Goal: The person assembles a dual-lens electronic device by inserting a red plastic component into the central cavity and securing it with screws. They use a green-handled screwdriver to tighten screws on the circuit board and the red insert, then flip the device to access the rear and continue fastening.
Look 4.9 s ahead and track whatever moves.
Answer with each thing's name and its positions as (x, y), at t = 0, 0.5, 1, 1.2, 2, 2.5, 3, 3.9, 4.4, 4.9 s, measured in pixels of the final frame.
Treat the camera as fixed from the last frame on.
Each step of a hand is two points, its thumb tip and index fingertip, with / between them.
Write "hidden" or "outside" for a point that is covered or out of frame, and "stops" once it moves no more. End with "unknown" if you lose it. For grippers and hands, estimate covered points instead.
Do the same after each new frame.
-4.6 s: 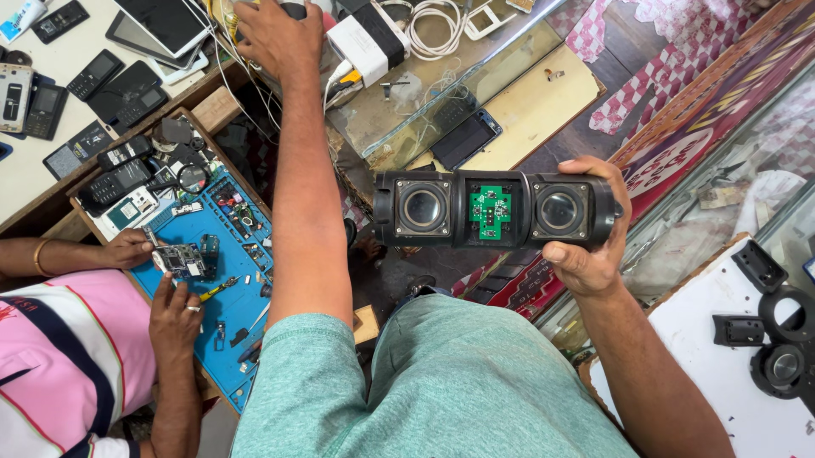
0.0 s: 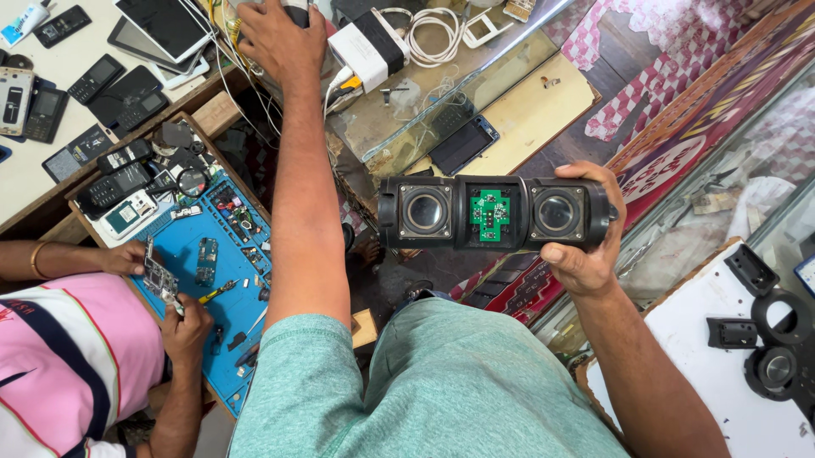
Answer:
black dual-driver speaker body with green circuit board: (494, 214) (444, 224) (517, 355) (534, 395) (480, 289) (456, 295) (516, 304) (556, 388) (554, 391) (561, 391)
green and black screwdriver: hidden hidden hidden hidden outside (551, 333) (577, 365) (636, 437) (615, 419) (625, 416)
left hand: outside (233, 35)/(171, 13) (452, 369)/(468, 281) (486, 406)/(495, 331) (442, 304)/(437, 252) (422, 318)/(405, 265) (482, 314)/(475, 257) (521, 388)/(536, 336) (521, 394)/(539, 343) (529, 395)/(544, 341)
right hand: (548, 249)/(568, 171) (455, 264)/(490, 205) (530, 400)/(582, 352) (546, 432)/(597, 385) (628, 453)/(635, 441) (548, 338)/(544, 331) (578, 340)/(581, 331) (610, 392)/(615, 396) (589, 385)/(593, 385) (591, 384)/(598, 386)

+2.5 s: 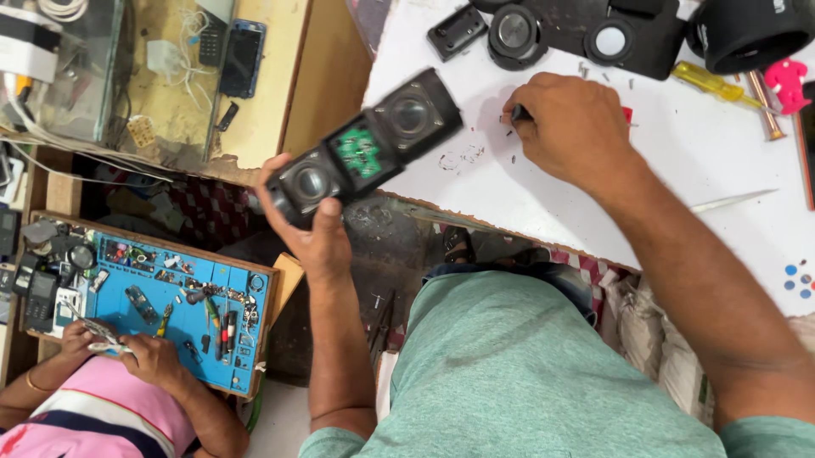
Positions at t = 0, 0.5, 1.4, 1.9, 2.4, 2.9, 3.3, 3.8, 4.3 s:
black dual-driver speaker body with green circuit board: (360, 150) (431, 101) (557, 168) (558, 174) (568, 167) (562, 170) (563, 168) (570, 164) (577, 162)
green and black screwdriver: (522, 114) (572, 123) (701, 145) (661, 146) (673, 133) (664, 135) (674, 137) (656, 163) (634, 172)
left hand: (328, 204)/(277, 161) (389, 143)/(342, 83) (515, 201)/(488, 123) (522, 208)/(498, 130) (532, 202)/(505, 123) (533, 204)/(500, 126) (533, 201)/(500, 126) (540, 193)/(504, 123) (553, 192)/(511, 122)
right hand: (521, 123)/(512, 119) (562, 97)/(557, 81) (629, 117)/(638, 113) (598, 132)/(602, 127) (601, 129)/(612, 124) (605, 128)/(605, 124) (611, 132)/(610, 126) (592, 166)/(593, 157) (591, 178)/(587, 168)

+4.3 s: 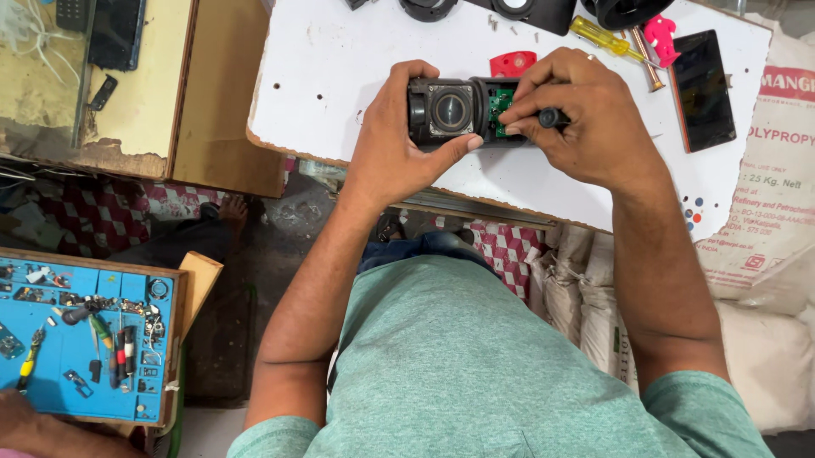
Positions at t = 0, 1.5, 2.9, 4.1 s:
black dual-driver speaker body with green circuit board: (499, 111) (515, 119) (505, 113) (492, 112)
green and black screwdriver: (551, 118) (543, 150) (623, 180) (601, 130)
left hand: (479, 144)/(431, 72) (501, 156)/(453, 82) (478, 149)/(434, 82) (473, 155)/(420, 86)
right hand: (513, 130)/(509, 117) (547, 150)/(527, 133) (598, 180)/(695, 168) (571, 131)/(678, 128)

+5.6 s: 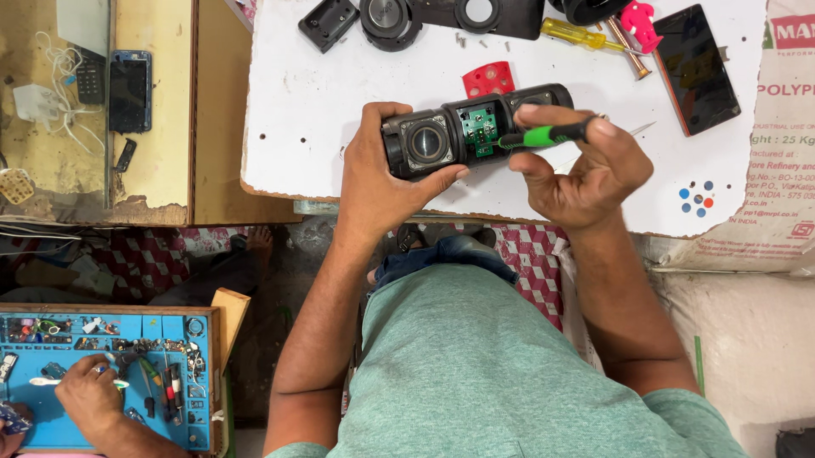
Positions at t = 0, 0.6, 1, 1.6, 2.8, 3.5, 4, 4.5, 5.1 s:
black dual-driver speaker body with green circuit board: (478, 130) (481, 127) (483, 122) (486, 121) (485, 120) (243, 86) (274, 90) (288, 145) (437, 162)
green and black screwdriver: (539, 137) (515, 123) (541, 97) (527, 101) (530, 99) (466, 82) (421, 103) (427, 133) (565, 97)
left hand: (466, 173)/(406, 117) (469, 170)/(409, 111) (471, 167)/(409, 108) (473, 164)/(411, 106) (473, 163)/(413, 104) (229, 127)/(184, 121) (261, 131)/(221, 124) (276, 182)/(233, 174) (412, 196)/(356, 145)
right hand: (515, 161)/(595, 132) (493, 155)/(544, 103) (497, 147)/(581, 71) (511, 136)/(574, 66) (509, 125)/(558, 69) (454, 93)/(458, 76) (408, 111)/(412, 104) (417, 143)/(421, 129) (533, 86)/(530, 84)

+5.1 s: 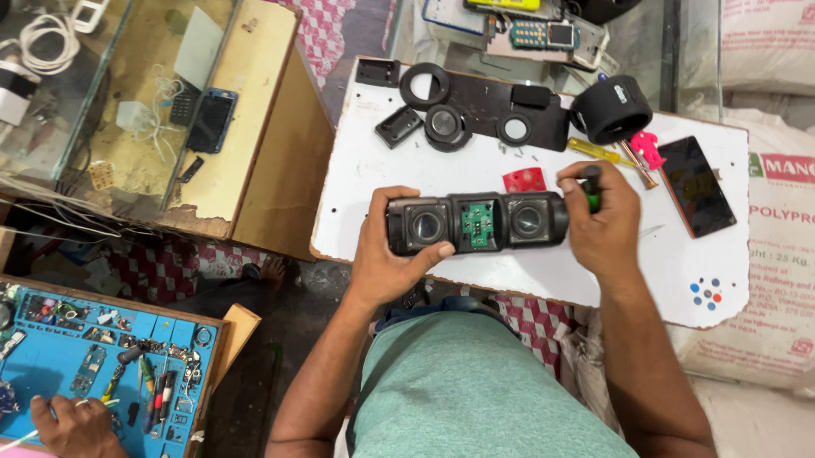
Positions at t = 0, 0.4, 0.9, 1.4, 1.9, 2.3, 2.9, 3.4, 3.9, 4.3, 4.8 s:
black dual-driver speaker body with green circuit board: (476, 223) (496, 234) (499, 232) (499, 232) (500, 229) (504, 227) (508, 226) stops
green and black screwdriver: (591, 190) (611, 217) (561, 220) (543, 214) (524, 224) (526, 228) (545, 229) (553, 233) (542, 244) (568, 222) (654, 188)
left hand: (450, 247)/(410, 196) (474, 257)/(439, 200) (479, 255)/(443, 199) (483, 256)/(446, 200) (485, 254)/(446, 200) (491, 253)/(448, 198) (497, 253)/(454, 196) (502, 255)/(459, 196) (504, 254)/(459, 195) (506, 251)/(459, 194) (498, 252)/(454, 197)
right hand: (565, 176)/(562, 174) (582, 203)/(581, 200) (529, 221)/(525, 208) (521, 215)/(515, 208) (518, 229)/(511, 209) (520, 227)/(517, 205) (514, 220)/(534, 205) (522, 224)/(546, 210) (529, 215)/(537, 212) (526, 209)/(557, 196) (630, 193)/(649, 164)

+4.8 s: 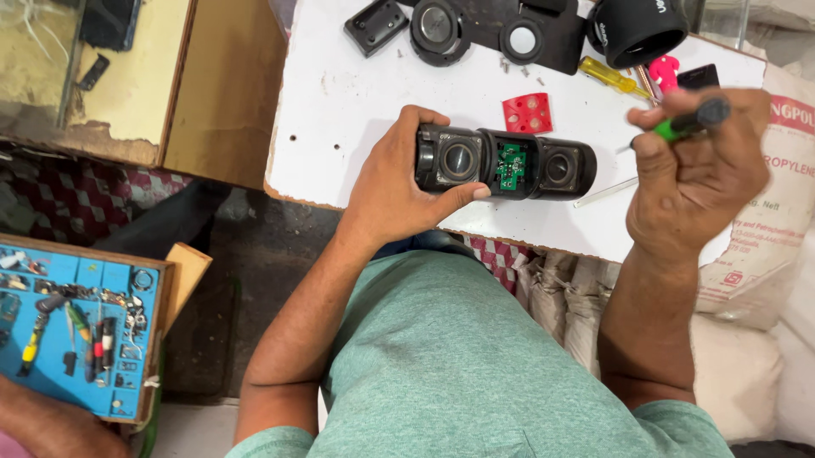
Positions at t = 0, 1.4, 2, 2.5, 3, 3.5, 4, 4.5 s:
black dual-driver speaker body with green circuit board: (507, 164) (495, 173) (493, 173) (489, 175) (492, 175) (495, 172) (497, 172) (500, 166)
green and black screwdriver: (672, 129) (589, 166) (596, 157) (523, 184) (515, 186) (523, 173) (534, 168) (538, 154)
left hand: (486, 194)/(438, 126) (475, 201)/(433, 134) (473, 203)/(430, 135) (472, 207)/(430, 136) (474, 207)/(433, 136) (477, 205)/(435, 135) (481, 205)/(436, 134) (483, 198)/(434, 129)
right hand: (645, 134)/(672, 99) (567, 176)/(656, 167) (581, 167)/(674, 156) (509, 185)/(507, 162) (514, 191)/(496, 167) (514, 181)/(515, 154) (517, 179)/(502, 158) (506, 166)/(503, 149)

